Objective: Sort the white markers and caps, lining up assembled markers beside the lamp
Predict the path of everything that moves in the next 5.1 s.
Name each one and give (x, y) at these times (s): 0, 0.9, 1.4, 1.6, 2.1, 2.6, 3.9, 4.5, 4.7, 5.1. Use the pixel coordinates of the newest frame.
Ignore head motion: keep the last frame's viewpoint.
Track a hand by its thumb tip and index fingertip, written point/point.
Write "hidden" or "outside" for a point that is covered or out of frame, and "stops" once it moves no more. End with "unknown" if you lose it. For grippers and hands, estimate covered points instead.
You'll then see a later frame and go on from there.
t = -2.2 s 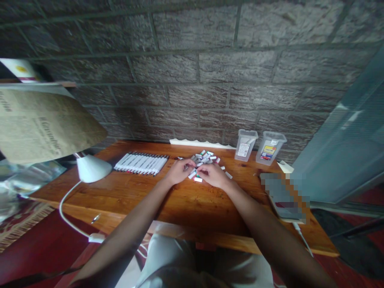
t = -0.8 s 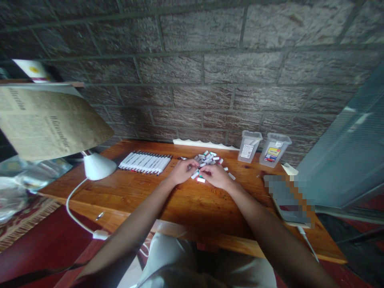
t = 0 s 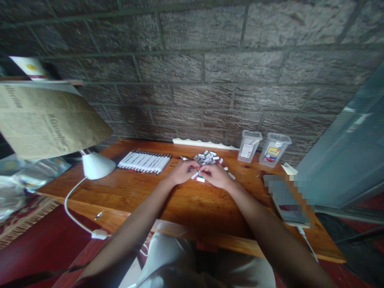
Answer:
left hand: (198, 169)/(200, 171) (199, 170)/(201, 171) (200, 170)/(201, 172) (200, 171)/(201, 172) (201, 171)/(201, 172) (200, 172)/(202, 172) (197, 153)/(199, 155) (199, 157)/(197, 163) stops
right hand: (201, 174)/(198, 173) (201, 174)/(198, 173) (201, 173)/(198, 173) (201, 174)/(198, 174) (201, 174)/(199, 174) (200, 173)/(199, 174) (205, 165)/(205, 170) (205, 162)/(210, 171) stops

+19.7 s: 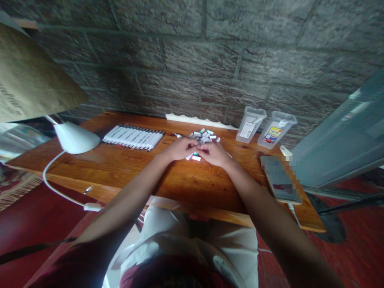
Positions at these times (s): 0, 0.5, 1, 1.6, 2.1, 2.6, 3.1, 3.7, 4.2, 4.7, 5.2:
left hand: (199, 148)/(198, 151) (198, 149)/(199, 151) (199, 149)/(199, 151) (194, 140)/(195, 144) (187, 133)/(188, 137) (186, 131)/(186, 135) (185, 133)/(188, 134) (186, 143)/(191, 143) (185, 143)/(192, 143) (187, 144)/(192, 142) (189, 137)/(193, 135)
right hand: (198, 151)/(198, 155) (198, 151)/(200, 156) (198, 152)/(199, 156) (200, 149)/(199, 153) (191, 158)/(190, 155) (199, 147)/(198, 149) (206, 140)/(204, 144) (209, 139)/(206, 140) (207, 140)/(204, 141) (205, 141)/(201, 143) (208, 137)/(204, 139)

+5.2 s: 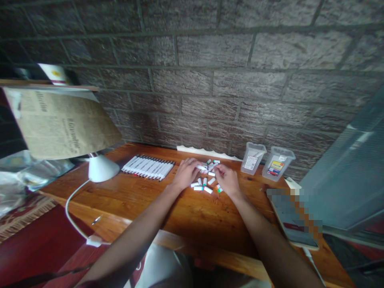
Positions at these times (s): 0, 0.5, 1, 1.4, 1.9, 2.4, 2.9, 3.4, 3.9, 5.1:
left hand: (199, 169)/(202, 167) (196, 166)/(200, 164) (203, 170)/(207, 170) (201, 166)/(204, 163) (199, 160)/(198, 163) (202, 164)/(200, 169) (203, 165)/(202, 168) (207, 174)/(207, 174) (206, 176)/(207, 176) (205, 178)/(207, 181)
right hand: (216, 170)/(213, 170) (217, 168)/(213, 170) (207, 173)/(209, 176) (207, 173)/(209, 175) (206, 174)/(208, 175) (207, 174)/(209, 174) (206, 176)/(208, 177) (206, 179)/(207, 179) (205, 180)/(207, 181) (205, 182)/(205, 183)

